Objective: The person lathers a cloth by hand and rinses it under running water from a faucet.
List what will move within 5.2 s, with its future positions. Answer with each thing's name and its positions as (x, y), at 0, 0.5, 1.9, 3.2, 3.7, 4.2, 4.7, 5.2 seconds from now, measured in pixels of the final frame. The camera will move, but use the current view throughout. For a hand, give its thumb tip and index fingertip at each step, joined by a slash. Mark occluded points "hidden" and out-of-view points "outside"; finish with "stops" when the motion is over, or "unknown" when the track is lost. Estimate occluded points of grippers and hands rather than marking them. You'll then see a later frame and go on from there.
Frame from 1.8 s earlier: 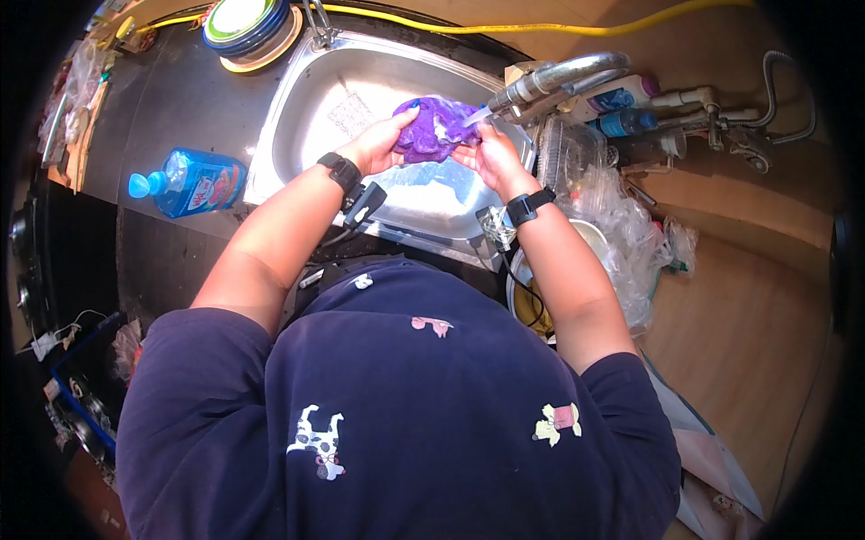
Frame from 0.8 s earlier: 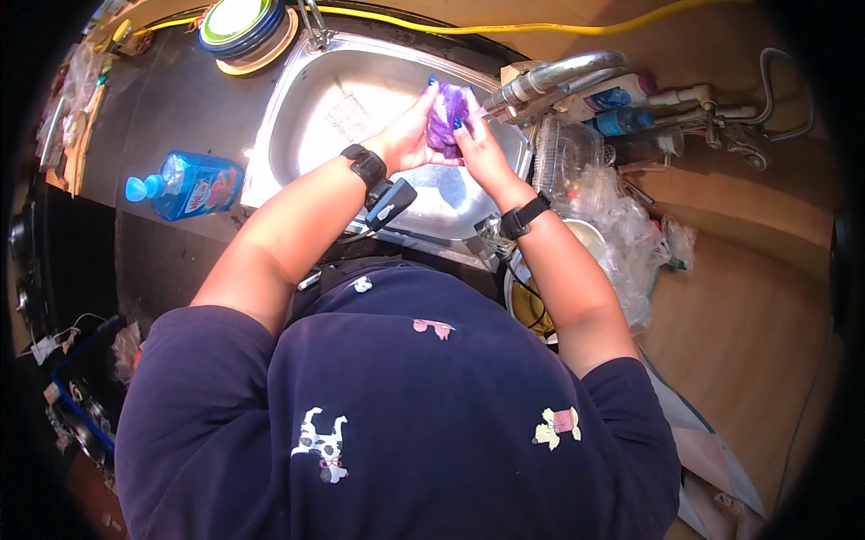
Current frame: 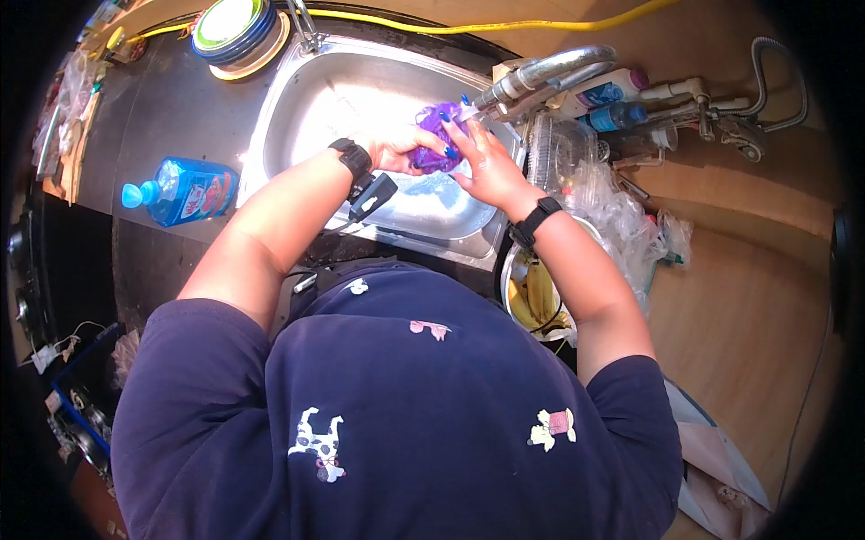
purple cloth: (437, 138) (438, 154) (450, 146) (449, 110) (457, 100) (457, 105) (465, 120) (457, 125)
left hand: (446, 150)/(451, 145) (449, 178)/(450, 169) (443, 137)/(453, 126) (432, 113)/(443, 81) (413, 110)/(411, 90) (427, 109)/(429, 106) (455, 127)/(465, 110) (471, 127)/(475, 117)
right hand: (463, 172)/(447, 126) (443, 155)/(430, 124) (444, 150)/(436, 145) (440, 126)/(433, 130) (451, 115)/(449, 110) (453, 118)/(447, 115) (458, 144)/(455, 137) (448, 153)/(453, 120)

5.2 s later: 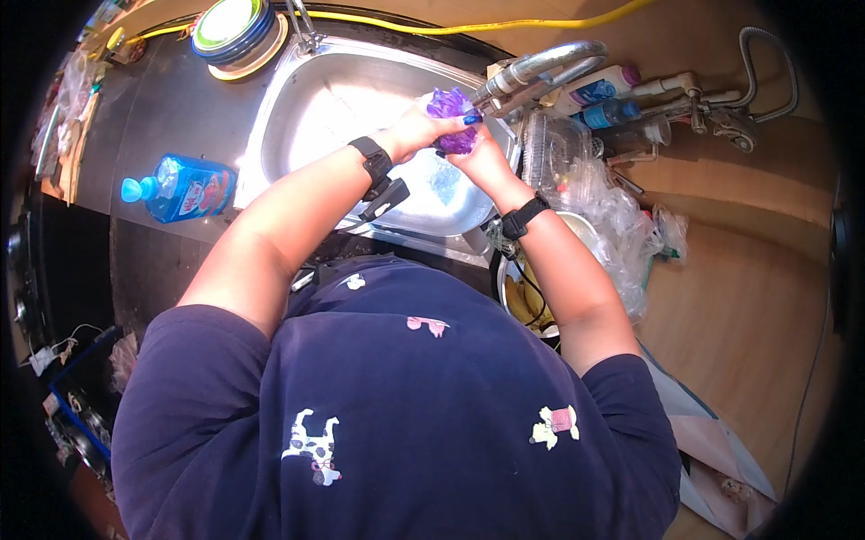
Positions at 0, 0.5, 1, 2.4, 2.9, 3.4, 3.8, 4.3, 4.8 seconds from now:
purple cloth: (453, 120) (446, 117) (442, 108) (441, 136) (443, 163) (446, 155) (449, 149) (454, 153) (453, 140)
left hand: (467, 122)/(470, 112) (446, 94)/(449, 102) (421, 92)/(434, 119) (453, 161)/(459, 155) (441, 191)/(442, 185) (448, 181)/(443, 169) (450, 158)/(442, 151) (444, 154)/(443, 144) (440, 137)/(452, 118)
right hand: (444, 147)/(449, 115) (432, 148)/(445, 105) (436, 137)/(447, 111) (453, 158)/(454, 112) (444, 164)/(434, 136) (455, 157)/(453, 144) (457, 156)/(460, 152) (450, 168)/(452, 164) (443, 152)/(437, 139)

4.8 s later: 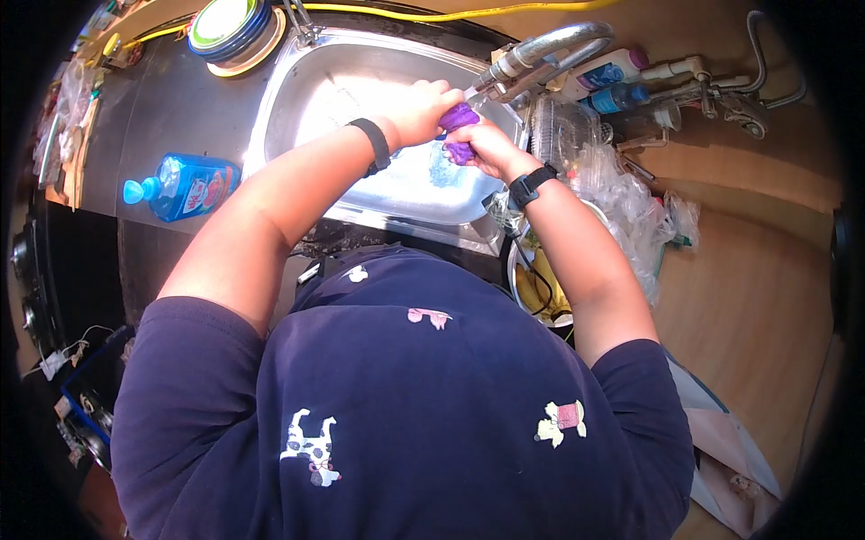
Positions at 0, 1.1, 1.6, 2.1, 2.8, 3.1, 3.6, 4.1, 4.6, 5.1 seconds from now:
purple cloth: (458, 127) (450, 108) (443, 77) (454, 71) (448, 88) (460, 97) (442, 84) (451, 107) (439, 122) (442, 121)
left hand: (445, 124)/(456, 104) (436, 109)/(435, 79) (425, 95)/(428, 83) (428, 88)/(434, 83) (437, 77)/(447, 115) (465, 90)/(477, 116) (445, 76)/(462, 91) (453, 117)/(460, 120) (447, 134)/(446, 132) (443, 103)/(448, 107)
right hand: (448, 139)/(442, 127) (438, 122)/(438, 114) (442, 90)/(432, 91) (457, 70)/(440, 84) (461, 89)/(448, 114) (468, 99)/(462, 126) (479, 101)/(459, 124) (480, 100)/(457, 112) (462, 103)/(443, 105) (471, 103)/(447, 101)

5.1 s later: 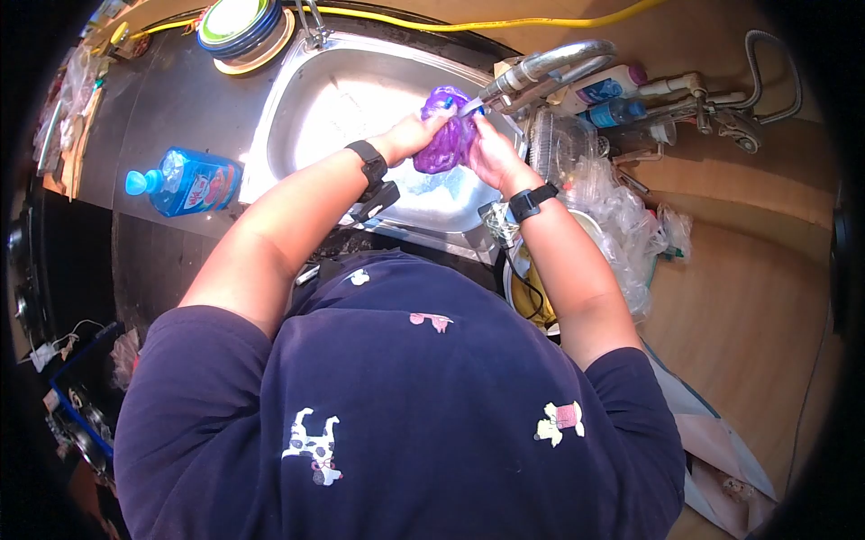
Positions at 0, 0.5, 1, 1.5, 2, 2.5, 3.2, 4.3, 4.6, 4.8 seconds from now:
purple cloth: (446, 130) (440, 117) (427, 140) (425, 166) (426, 170) (442, 153) (448, 158) (451, 115) (455, 111) (458, 113)
left hand: (449, 112)/(452, 117) (447, 95)/(464, 108) (445, 135)/(450, 138) (439, 184)/(444, 180) (435, 185)/(436, 178) (442, 160)/(436, 154) (443, 138)/(451, 130) (438, 111)/(453, 83) (444, 107)/(451, 83) (442, 110)/(445, 90)
right hand: (475, 113)/(452, 111) (432, 151)/(460, 108) (473, 157)/(466, 115) (447, 167)/(421, 137) (440, 163)/(435, 144) (442, 160)/(447, 150) (443, 151)/(424, 156) (440, 128)/(446, 134) (444, 121)/(435, 123) (447, 123)/(442, 127)

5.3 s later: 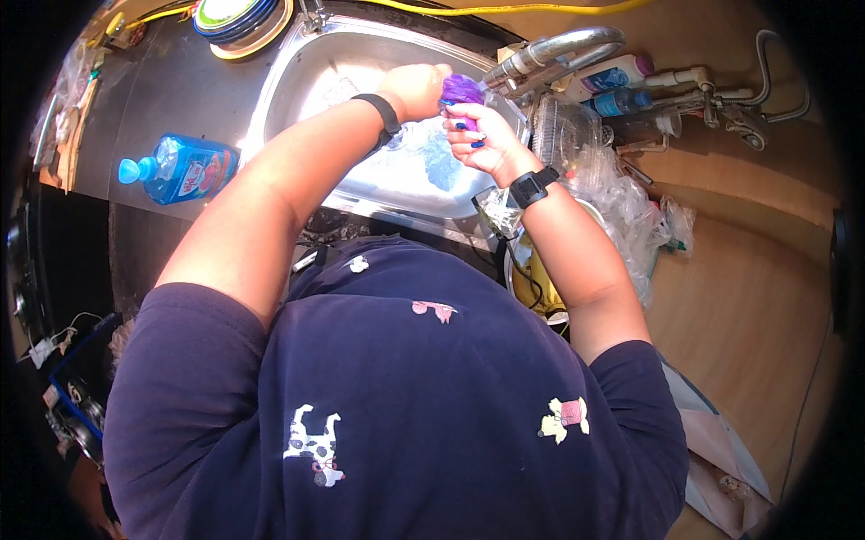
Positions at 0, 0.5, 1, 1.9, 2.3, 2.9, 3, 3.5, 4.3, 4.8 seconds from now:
purple cloth: (462, 97) (458, 70) (454, 79) (453, 126) (447, 97) (440, 96) (443, 96) (448, 112) (437, 121) (456, 124)
left hand: (435, 97)/(440, 81) (416, 88)/(409, 45) (442, 63)/(461, 89) (470, 127)/(469, 116) (447, 117)/(431, 72) (427, 69)/(445, 90) (424, 64)/(445, 83) (438, 66)/(460, 90) (417, 147)/(411, 126) (455, 136)/(458, 123)
right hand: (451, 108)/(449, 113) (453, 78)/(451, 87) (458, 87)/(435, 100) (447, 101)/(457, 97) (463, 91)/(461, 100) (470, 102)/(464, 87) (473, 103)/(466, 90) (453, 111)/(449, 106) (458, 116)/(460, 115) (458, 119)/(458, 105)

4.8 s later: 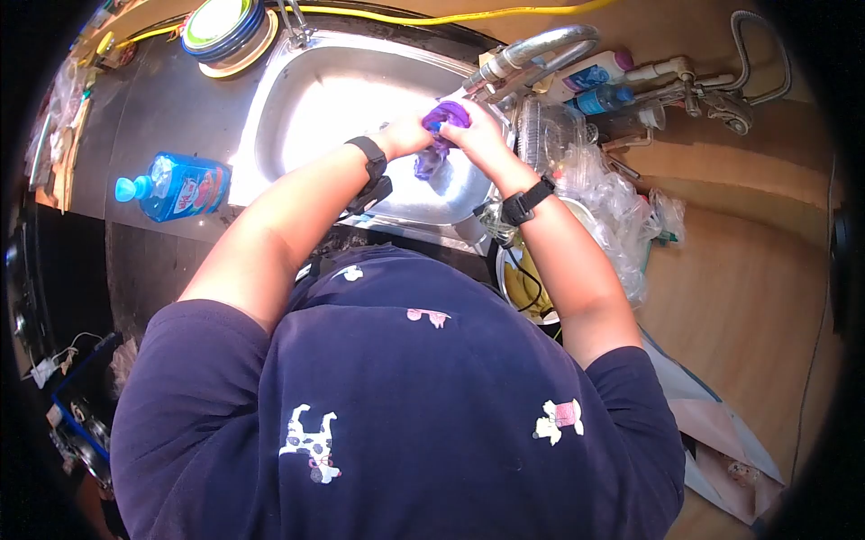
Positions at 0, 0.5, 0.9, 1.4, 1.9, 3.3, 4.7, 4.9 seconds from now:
left hand: (439, 143)/(441, 131) (433, 144)/(428, 141) (440, 142)/(437, 136) (438, 149)/(436, 138) (424, 116)/(427, 114) (447, 117)/(451, 122) (440, 142)/(436, 133) (448, 132)/(450, 119)
right hand: (440, 127)/(440, 112) (442, 99)/(436, 101) (453, 81)/(439, 92) (454, 90)/(452, 95) (459, 140)/(456, 122) (452, 150)/(436, 134) (441, 150)/(442, 151) (448, 149)/(447, 150)

